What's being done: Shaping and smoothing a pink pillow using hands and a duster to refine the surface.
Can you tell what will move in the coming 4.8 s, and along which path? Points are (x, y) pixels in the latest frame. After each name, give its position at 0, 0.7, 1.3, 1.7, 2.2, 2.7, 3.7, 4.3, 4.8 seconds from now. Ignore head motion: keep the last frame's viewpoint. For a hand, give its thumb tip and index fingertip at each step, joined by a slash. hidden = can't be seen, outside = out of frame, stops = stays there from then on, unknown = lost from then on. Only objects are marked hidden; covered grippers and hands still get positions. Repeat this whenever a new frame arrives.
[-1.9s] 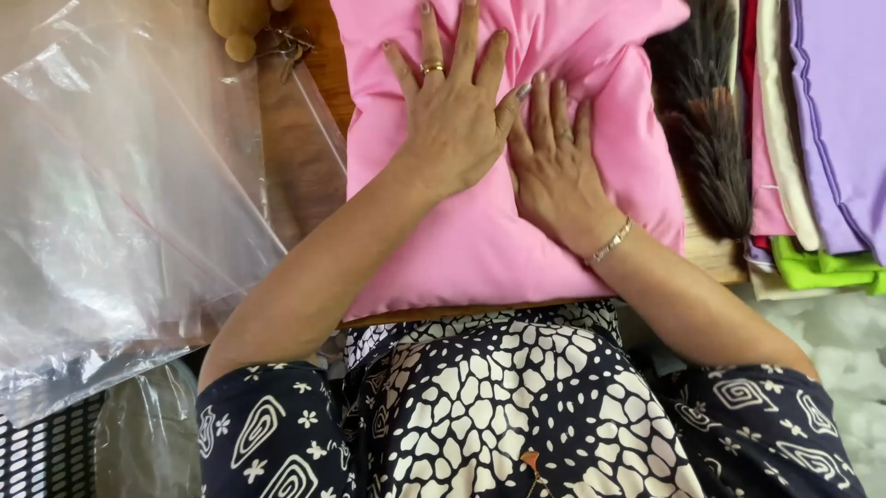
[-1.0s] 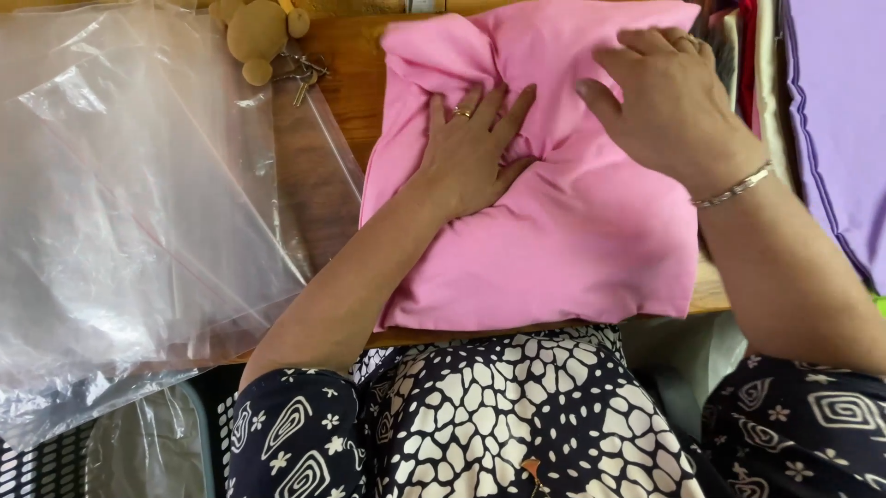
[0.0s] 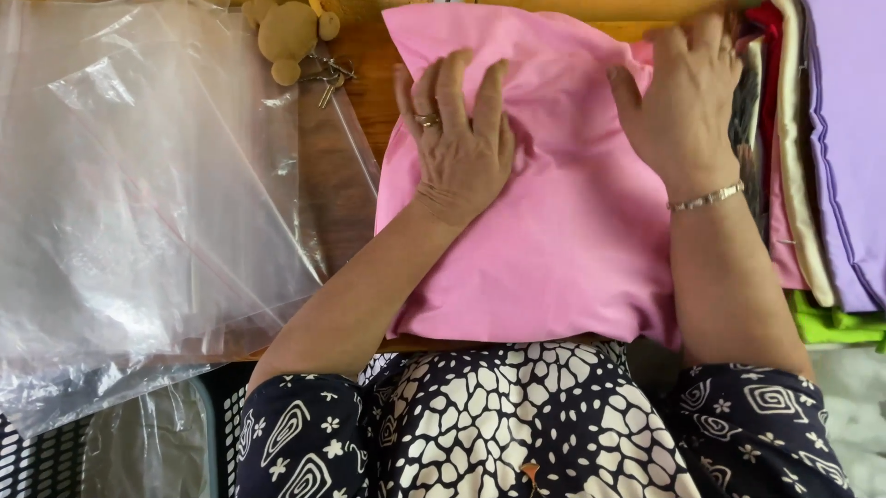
pink pillow: (533, 180) (546, 183) (556, 135) (549, 137) (524, 185) (524, 191) (509, 197) (509, 195) (510, 188)
left hand: (489, 104)/(497, 64) (505, 125)/(510, 108) (545, 170)/(530, 117) (504, 164)/(505, 140) (539, 162)/(518, 122) (510, 183)/(499, 145) (540, 147)/(521, 96) (545, 140)/(525, 90) (517, 115)/(497, 55)
right hand: (616, 68)/(648, 56) (586, 123)/(572, 104) (542, 160)/(576, 96) (561, 196)/(571, 137) (576, 182)/(611, 144) (583, 201)/(598, 194) (529, 114)/(560, 62) (537, 65)/(554, 42) (587, 67)/(601, 63)

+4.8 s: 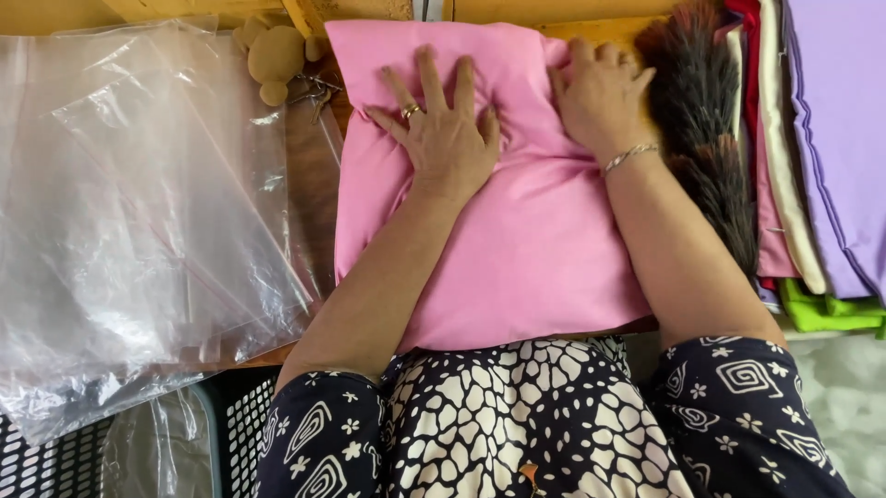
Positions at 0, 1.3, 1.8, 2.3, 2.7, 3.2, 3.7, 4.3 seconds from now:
pink pillow: (491, 188) (522, 156) (501, 155) (496, 167) (502, 164) (490, 189) (468, 194) (466, 203)
left hand: (491, 116)/(467, 59) (494, 216)/(472, 157) (502, 196)/(493, 183) (471, 160)/(445, 111) (476, 187)/(468, 154) (502, 83)/(480, 21) (488, 136)/(468, 86) (512, 150)/(512, 123)
right hand: (557, 64)/(573, 58) (508, 241)/(508, 147) (515, 166)/(530, 147) (591, 168)/(601, 140) (530, 193)/(555, 128) (585, 85)/(637, 13) (503, 138)/(486, 131) (491, 133)/(484, 133)

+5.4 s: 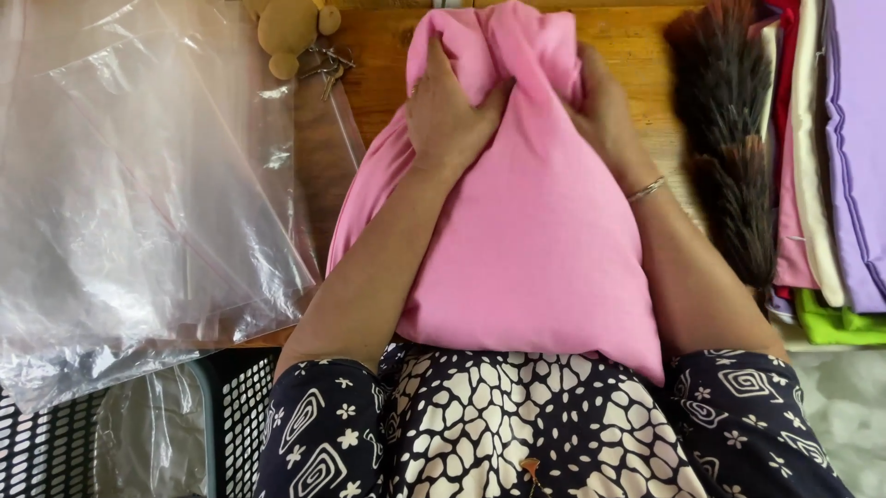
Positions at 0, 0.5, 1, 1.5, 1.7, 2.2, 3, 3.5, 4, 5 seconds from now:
pink pillow: (496, 194) (507, 179) (499, 181) (497, 190) (510, 182) (503, 197) (507, 182) (508, 178) (535, 180) (535, 194)
left hand: (513, 78)/(441, 39) (501, 53)/(478, 19) (526, 112)/(512, 82) (559, 134)/(552, 81) (547, 108)/(505, 31) (520, 109)/(502, 105) (487, 77)/(487, 74) (529, 216)/(509, 150) (510, 136)/(490, 86) (516, 157)/(507, 73)
right hand: (538, 93)/(556, 46) (615, 44)/outside (595, 56)/(639, 22) (616, 83)/(587, 65) (660, 41)/(704, 7) (579, 87)/(592, 77) (640, 57)/(666, 9) (533, 251)/(528, 178) (593, 224)/(632, 139) (615, 176)/(624, 107)

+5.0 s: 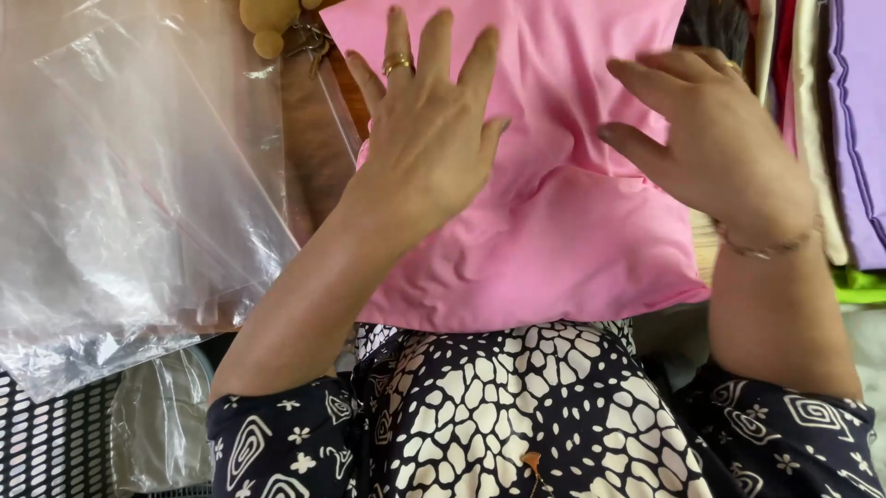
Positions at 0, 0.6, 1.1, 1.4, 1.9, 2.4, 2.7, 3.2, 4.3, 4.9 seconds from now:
pink pillow: (523, 159) (511, 159) (508, 166) (508, 169) (526, 140) (478, 157) (469, 159) (484, 160) (460, 155) (467, 160)
left hand: (502, 121)/(488, 32) (505, 83)/(495, 63) (515, 92)/(497, 42) (479, 68)/(469, 54) (427, 13)/outside (423, 168)/(380, 136) (484, 100)/(438, 31) (502, 128)/(466, 53) (518, 124)/(492, 59) (494, 89)/(424, 14)
right hand: (604, 135)/(611, 62) (546, 34)/outside (563, 46)/(566, 36) (579, 55)/(590, 53) (696, 46)/(684, 49) unknown

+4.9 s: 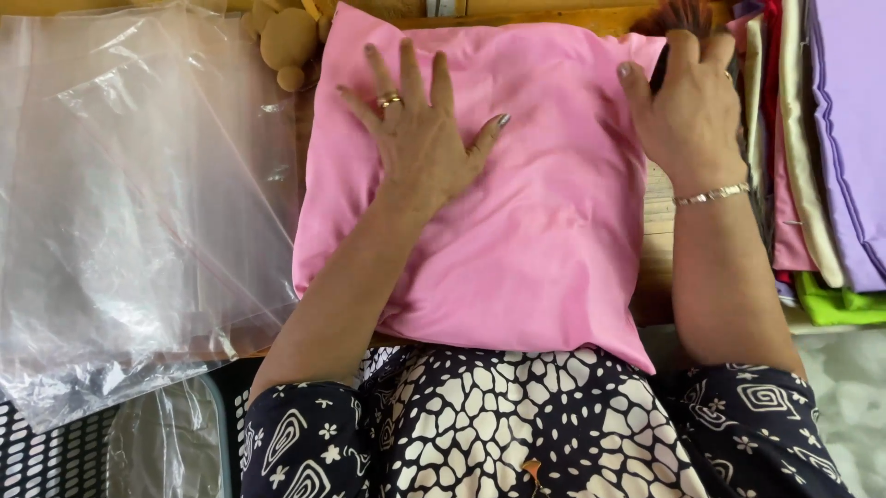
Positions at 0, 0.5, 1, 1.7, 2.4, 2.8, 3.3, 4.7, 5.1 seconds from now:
pink pillow: (478, 187) (525, 175) (495, 211) (455, 214) (461, 212) (465, 218) (465, 218) (522, 181) (512, 192)
left hand: (505, 121)/(439, 51) (455, 89)/(432, 83) (435, 208)/(397, 195) (466, 120)/(456, 67) (487, 136)/(479, 83) (479, 125)/(444, 67) (468, 106)/(451, 57) (391, 180)/(348, 166) (495, 187)/(461, 130)
right hand: (621, 72)/(668, 54) (671, 107)/(655, 102) unknown

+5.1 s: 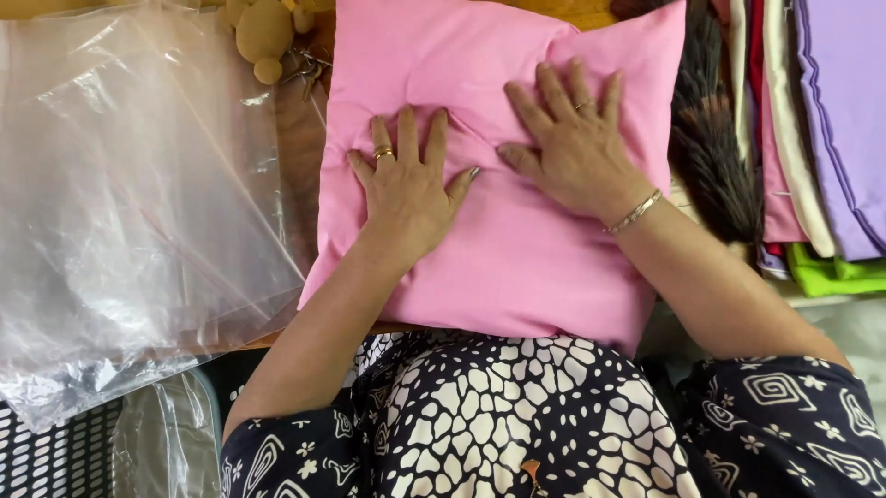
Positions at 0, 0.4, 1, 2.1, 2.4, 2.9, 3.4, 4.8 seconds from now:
pink pillow: (491, 173) (481, 183) (456, 175) (465, 188) (472, 173) (527, 149) (491, 180) (481, 187)
left hand: (474, 169)/(437, 113) (444, 178)/(404, 127) (493, 131)/(476, 77) (489, 129)/(460, 93) (486, 91)/(447, 43) (439, 51)/(417, 56) (411, 142)/(394, 131) (505, 142)/(483, 88)
right hand: (503, 137)/(518, 74) (578, 76)/(637, 54) (524, 64)/(537, 33) (552, 78)/(536, 43) (594, 132)/(632, 128) (745, 94)/(714, 32) (539, 75)/outside (520, 49)/(536, 19)

